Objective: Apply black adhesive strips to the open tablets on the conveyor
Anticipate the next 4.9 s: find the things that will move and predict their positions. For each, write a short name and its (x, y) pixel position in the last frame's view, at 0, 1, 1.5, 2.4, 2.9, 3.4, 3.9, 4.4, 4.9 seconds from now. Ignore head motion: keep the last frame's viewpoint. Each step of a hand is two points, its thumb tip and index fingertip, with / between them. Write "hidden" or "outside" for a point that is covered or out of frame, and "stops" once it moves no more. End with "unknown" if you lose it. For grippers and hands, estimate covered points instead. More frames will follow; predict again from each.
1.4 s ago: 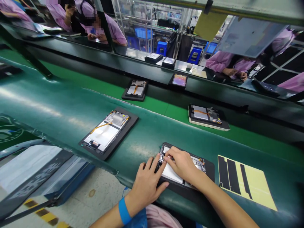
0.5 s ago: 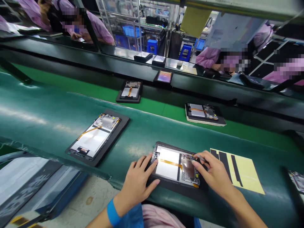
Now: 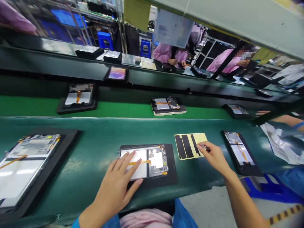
metal tweezers: (204, 148) (182, 158) (183, 157) (191, 157) (144, 166) (128, 165) hidden hidden hidden
small black adhesive strip: hidden (179, 156) (179, 156) (185, 155) (136, 171) (119, 167) (121, 165) stops
left hand: (137, 177)/(141, 161) (177, 164)/(178, 159) (177, 164)/(178, 159) (177, 161)/(177, 157) (121, 158)/(129, 153) (111, 177)/(120, 168) (113, 181)/(123, 171) (124, 181)/(127, 166) (122, 179)/(123, 161)
right hand: (197, 146)/(197, 148) (183, 157)/(180, 157) (183, 156)/(181, 158) (186, 153)/(186, 157) (138, 166)/(143, 172) (118, 170)/(130, 173) (122, 163)/(131, 168) (128, 160)/(128, 159) (142, 197)/(137, 178)

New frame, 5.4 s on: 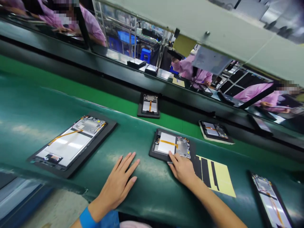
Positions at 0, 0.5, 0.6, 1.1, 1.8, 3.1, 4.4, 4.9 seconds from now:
open tablet on black foam tray: (172, 146) (214, 133) stops
open tablet on black foam tray: (150, 105) (150, 105) (150, 105) (150, 105) (154, 105) (162, 172) (165, 168) (165, 168)
metal tweezers: hidden (175, 133) (174, 133) hidden hidden (191, 140) (153, 169) (153, 169)
left hand: (134, 176)/(140, 160) (129, 172)/(137, 160) (127, 171)/(136, 160) (149, 135)/(152, 133) (151, 109)/(153, 110) (152, 156)/(149, 155) (141, 162)/(144, 162) (147, 164)/(148, 165)
right hand: (170, 163)/(168, 153) (179, 133)/(178, 127) (177, 135)/(176, 128) (176, 135)/(174, 131) (175, 134)/(173, 130) (186, 137)/(182, 136) (155, 168)/(151, 165) (155, 168)/(151, 165)

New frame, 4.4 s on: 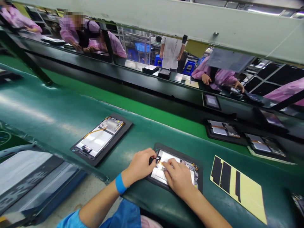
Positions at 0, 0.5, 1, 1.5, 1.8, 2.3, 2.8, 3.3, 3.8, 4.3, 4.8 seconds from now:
metal tweezers: (164, 169) (164, 169) (167, 172) (166, 172) (164, 173) (164, 174) (164, 174) (164, 174) (164, 174) (165, 172) (185, 171)
left hand: (153, 160)/(156, 161) (158, 163)/(159, 164) (159, 159)/(159, 165) (156, 162)/(157, 162) (153, 163)/(157, 164) (154, 174)/(161, 163) (155, 175)/(161, 164) (158, 177)/(161, 164) (160, 179)/(162, 164) (162, 182)/(162, 163) (163, 183)/(162, 163)
right hand: (166, 168)/(163, 164) (167, 168)/(163, 164) (166, 168)/(164, 167) (169, 166)/(165, 168) (167, 167)/(164, 168) (167, 168)/(163, 168) (167, 168)/(164, 169) (167, 168)/(163, 168) (166, 168)/(163, 168) (166, 167)/(163, 167) (161, 158)/(161, 162)

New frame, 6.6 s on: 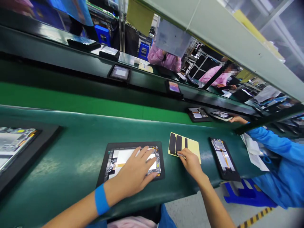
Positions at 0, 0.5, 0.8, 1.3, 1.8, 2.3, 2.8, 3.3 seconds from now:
metal tweezers: (182, 156) (178, 156) (178, 156) (180, 154) (180, 153) (188, 153) (152, 158) (121, 164)
small black adhesive strip: hidden (176, 154) (176, 154) (176, 154) (176, 154) (182, 153) (143, 160) (115, 166)
left hand: (155, 172)/(156, 160) (174, 166)/(173, 154) (173, 166)/(172, 154) (173, 166)/(172, 154) (173, 166)/(172, 154) (173, 166)/(173, 154) (128, 150)/(135, 142) (98, 183)/(110, 171)
right hand: (180, 155)/(176, 154) (180, 155)/(176, 155) (179, 154)/(175, 155) (178, 153)/(177, 156) (177, 152)/(178, 155) (185, 151)/(184, 153) (149, 157)/(148, 160) (119, 165)/(118, 167)

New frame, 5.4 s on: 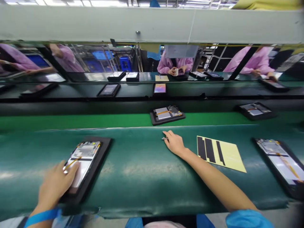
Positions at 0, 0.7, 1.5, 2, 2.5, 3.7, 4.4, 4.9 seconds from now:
open tablet on black foam tray: (85, 166) (161, 172) (169, 173) stops
metal tweezers: (165, 139) (168, 157) (162, 170) (159, 182) (157, 185) (157, 185) (156, 184) (162, 183)
left hand: (76, 162)/(72, 162) (160, 169)/(159, 151) (146, 172)/(146, 174) (147, 175)/(148, 177) (144, 180)/(148, 180) (148, 191)/(151, 179) (151, 192)/(153, 177) (152, 193)/(154, 178)
right hand: (166, 139)/(163, 133) (167, 156)/(163, 156) (159, 168)/(161, 170) (157, 176)/(158, 178) (157, 177)/(157, 178) (157, 178)/(155, 178) (156, 176)/(155, 178) (159, 177)/(159, 178)

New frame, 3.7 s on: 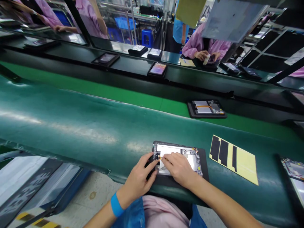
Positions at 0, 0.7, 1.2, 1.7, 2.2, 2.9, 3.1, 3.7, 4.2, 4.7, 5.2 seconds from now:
metal tweezers: (163, 168) (163, 167) (168, 167) (167, 169) (166, 170) hidden hidden hidden (187, 200) (199, 181) (198, 183)
left hand: (153, 170)/(159, 161) (156, 172)/(160, 160) (156, 173)/(161, 161) (157, 174)/(160, 162) (157, 174)/(160, 162) (158, 174)/(160, 163) (158, 175)/(160, 162) (155, 174)/(159, 158) (167, 157)/(165, 153) (170, 157)/(165, 161) (175, 161)/(170, 167)
right hand: (164, 162)/(162, 161) (164, 160)/(162, 161) (167, 161)/(166, 163) (168, 160)/(164, 162) (170, 163)/(163, 161) (168, 162)/(164, 161) (168, 163)/(164, 161) (165, 165)/(163, 161) (182, 188)/(182, 184) (197, 177)/(196, 168) (196, 177)/(194, 168)

